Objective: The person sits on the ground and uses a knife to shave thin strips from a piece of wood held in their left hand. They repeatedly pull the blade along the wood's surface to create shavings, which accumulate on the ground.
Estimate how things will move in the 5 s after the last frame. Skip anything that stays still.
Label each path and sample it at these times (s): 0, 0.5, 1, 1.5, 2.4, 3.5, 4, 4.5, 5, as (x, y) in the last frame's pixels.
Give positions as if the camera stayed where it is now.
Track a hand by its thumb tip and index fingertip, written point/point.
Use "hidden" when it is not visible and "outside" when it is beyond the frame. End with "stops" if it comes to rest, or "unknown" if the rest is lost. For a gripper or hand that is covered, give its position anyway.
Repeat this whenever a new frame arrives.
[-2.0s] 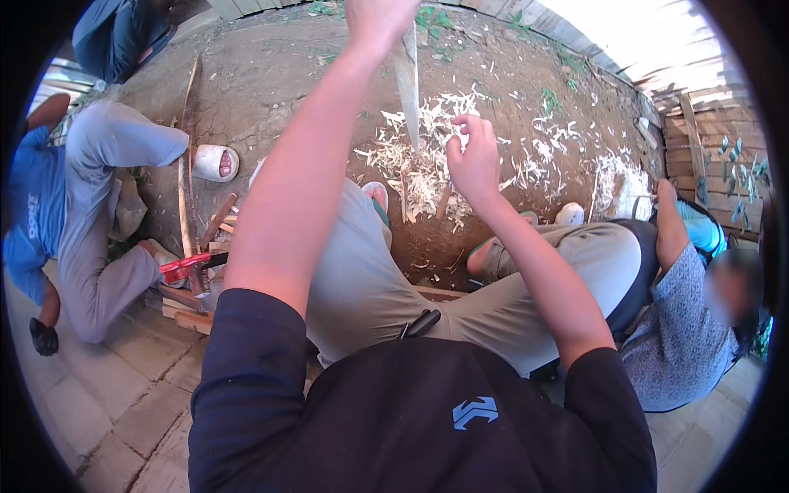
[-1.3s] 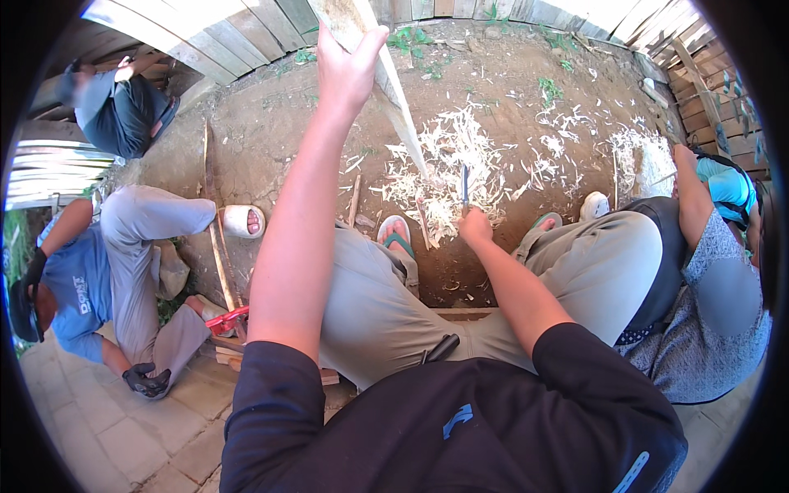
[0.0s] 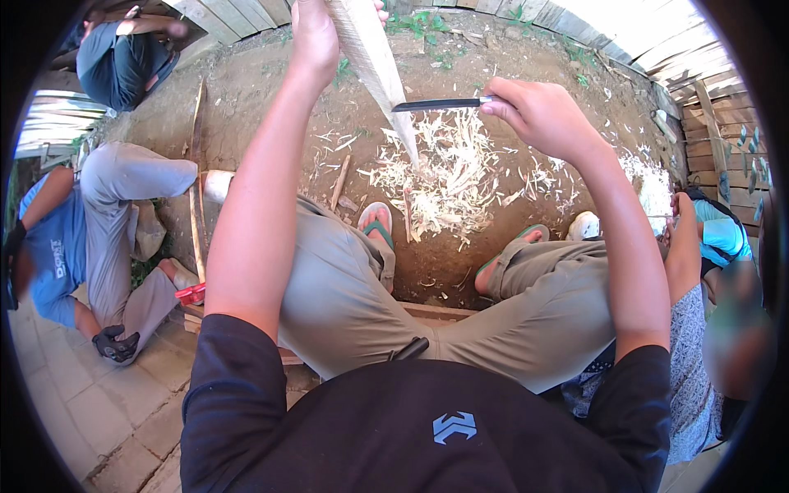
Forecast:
long pale wooden plank: (370, 55) (372, 61) (370, 71) (373, 81) (377, 78) (369, 56) (368, 54) (383, 60) (363, 35)
knife with wooden handle: (469, 102) (435, 88) (404, 83) (398, 88) (408, 85) (407, 87) (405, 107) (411, 108) (408, 89)
right hand: (486, 105)/(494, 100) (451, 91)/(455, 82) (442, 81)/(419, 75) (451, 92)/(411, 88) (455, 100)/(420, 96) (442, 101)/(415, 87) (435, 107)/(409, 101) (442, 112)/(417, 105) (439, 101)/(417, 94)

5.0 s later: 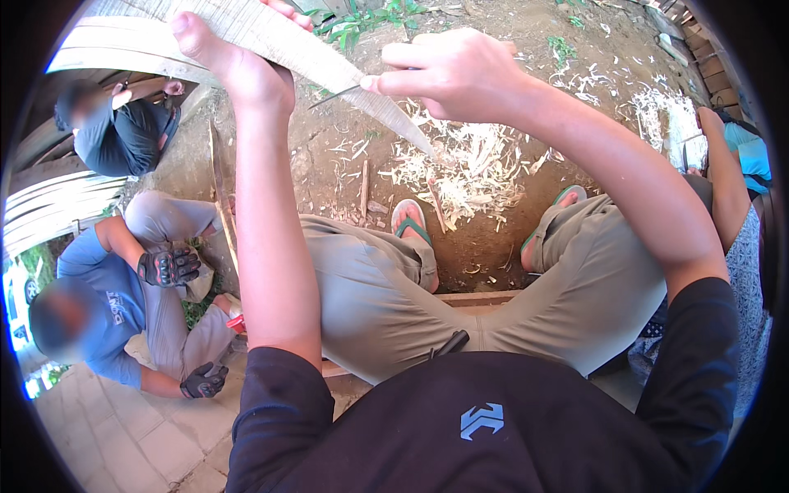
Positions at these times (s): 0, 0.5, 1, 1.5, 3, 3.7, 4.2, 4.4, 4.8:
long pale wooden plank: (296, 52) (308, 47) (304, 49) (304, 49) (316, 28) (326, 11) (322, 25) (319, 35) (319, 42)
knife with wooden handle: (362, 85) (379, 106) (377, 106) (379, 103) (376, 66) (404, 95) (384, 78) (377, 85) (387, 76)
left hand: (164, 36)/outside (164, 26)/outside (158, 32)/outside (158, 38)/outside outside outside outside outside outside
right hand: (411, 84)/(383, 85) (423, 97)/(387, 101) (422, 101)/(388, 107) (423, 97)/(388, 104) (434, 77)/(396, 70) (449, 89)/(416, 94) (437, 84)/(405, 84) (433, 85)/(398, 88) (439, 81)/(405, 81)

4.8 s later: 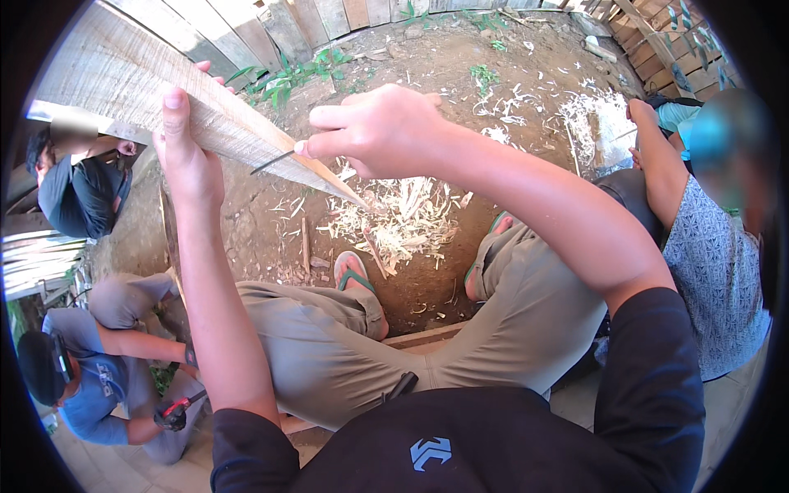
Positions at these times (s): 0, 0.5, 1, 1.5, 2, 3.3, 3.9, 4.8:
long pale wooden plank: (232, 129) (218, 141) (232, 149) (229, 145) (232, 149) hidden (257, 178) (260, 163)
knife with wooden handle: (296, 152) (278, 164) (304, 187) (285, 172) (296, 173) (301, 175) (314, 164) (302, 136)
left hand: (166, 90)/(193, 65) (151, 113)/(187, 80) (149, 129)/(195, 96) (159, 119)/(191, 81) (165, 124)/(179, 96) unknown
right hand: (344, 148)/(311, 155) (326, 170)/(301, 171) (335, 176)/(318, 183) (330, 171)/(312, 179) (331, 170)/(310, 177) (346, 164)/(321, 175) (351, 133)/(311, 156) (346, 118)/(308, 139)

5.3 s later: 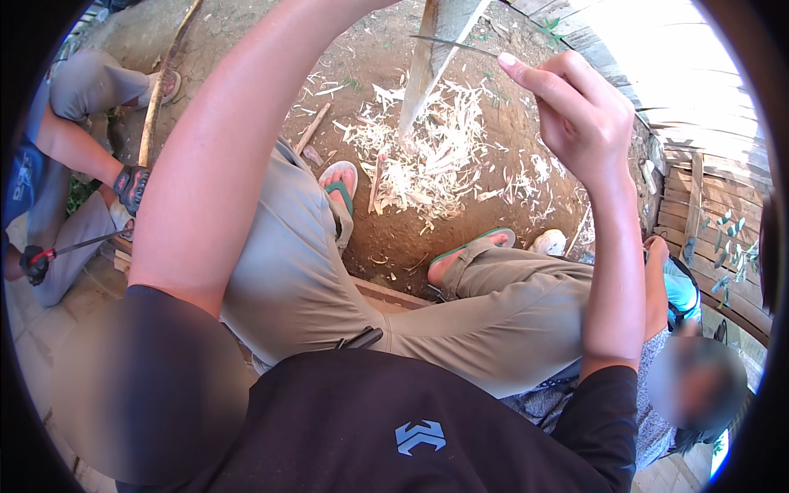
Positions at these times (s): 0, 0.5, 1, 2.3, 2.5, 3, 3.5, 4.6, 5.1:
long pale wooden plank: (444, 27) (448, 31) (458, 33) outside outside outside outside outside outside
knife with wooden handle: (493, 55) (482, 56) (469, 60) (457, 38) (465, 44) (441, 50) (458, 65) (454, 43) (452, 36)
right hand: (546, 79)/(506, 60) (526, 75)/(490, 66) (518, 76)/(476, 64) (500, 83)/(484, 67) (502, 82)/(488, 67) (491, 86)/(465, 69) (487, 88)/(481, 80) (486, 79)/(485, 70) (491, 75)/(477, 58)

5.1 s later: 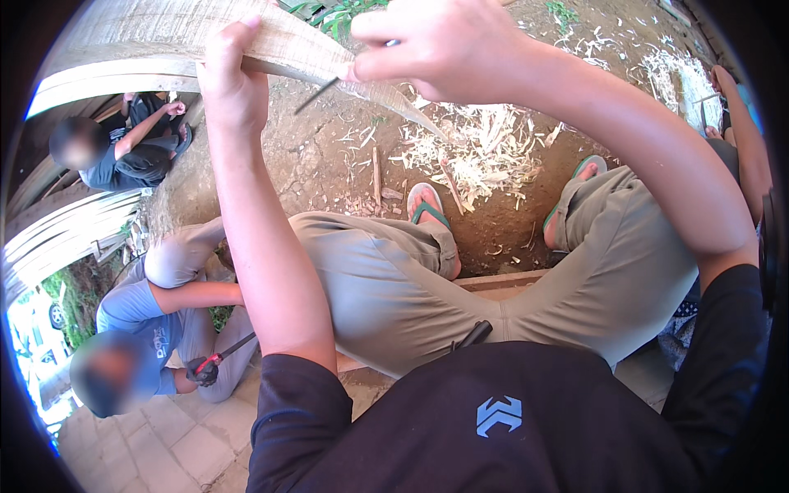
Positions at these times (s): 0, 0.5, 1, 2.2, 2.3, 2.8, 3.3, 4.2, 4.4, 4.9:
long pale wooden plank: (293, 49) (298, 54) (302, 56) (309, 45) (306, 48) (300, 51) (293, 46) (289, 43) stops
knife with wooden handle: (340, 78) (358, 93) (378, 102) (395, 103) (379, 99) (397, 95) (376, 83) (373, 87) (365, 85) (369, 82)
left hand: (234, 26)/outside (243, 31)/outside (245, 28)/outside (270, 27)/outside (271, 28)/outside (256, 4)/outside (163, 36)/outside (142, 51)/outside stops
right hand: (400, 67)/(371, 72) (409, 77)/(377, 89) (417, 83)/(390, 97) (421, 99)/(401, 101) (416, 94)/(397, 96) (434, 84)/(406, 90) (424, 70)/(393, 78) (412, 72)/(381, 82) (406, 69)/(378, 79) (409, 67)/(380, 76)

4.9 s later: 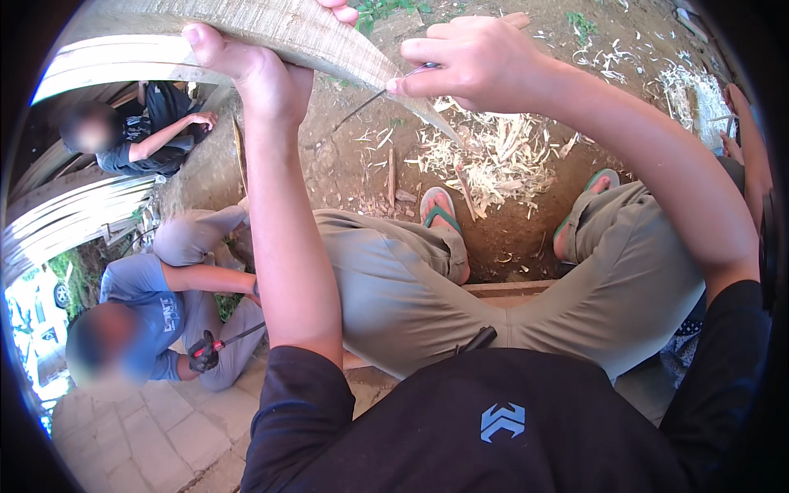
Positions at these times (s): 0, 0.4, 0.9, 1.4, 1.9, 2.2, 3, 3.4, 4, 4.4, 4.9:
long pale wooden plank: (316, 43) (313, 44) (317, 43) (313, 43) (309, 46) (305, 45) (325, 41) (322, 44) (333, 44) stops
knife with wooden handle: (388, 89) (377, 81) (400, 99) (398, 99) (377, 82) (368, 77) (366, 72) (365, 67) (369, 61) stops
left hand: (163, 45)/outside (160, 45)/outside (161, 49)/outside (162, 46)/outside (161, 41)/outside (158, 57)/outside (266, 2)/outside (265, 6)/outside outside outside outside
right hand: (428, 76)/(400, 84) (431, 73)/(394, 82) (432, 84)/(406, 95) (432, 86)/(401, 95) (426, 71)/(389, 81) (413, 69)/(392, 72) (422, 65)/(396, 69) (425, 50)/(391, 60) (417, 38)/(385, 52) (405, 37)/(383, 48) (402, 39)/(382, 48)

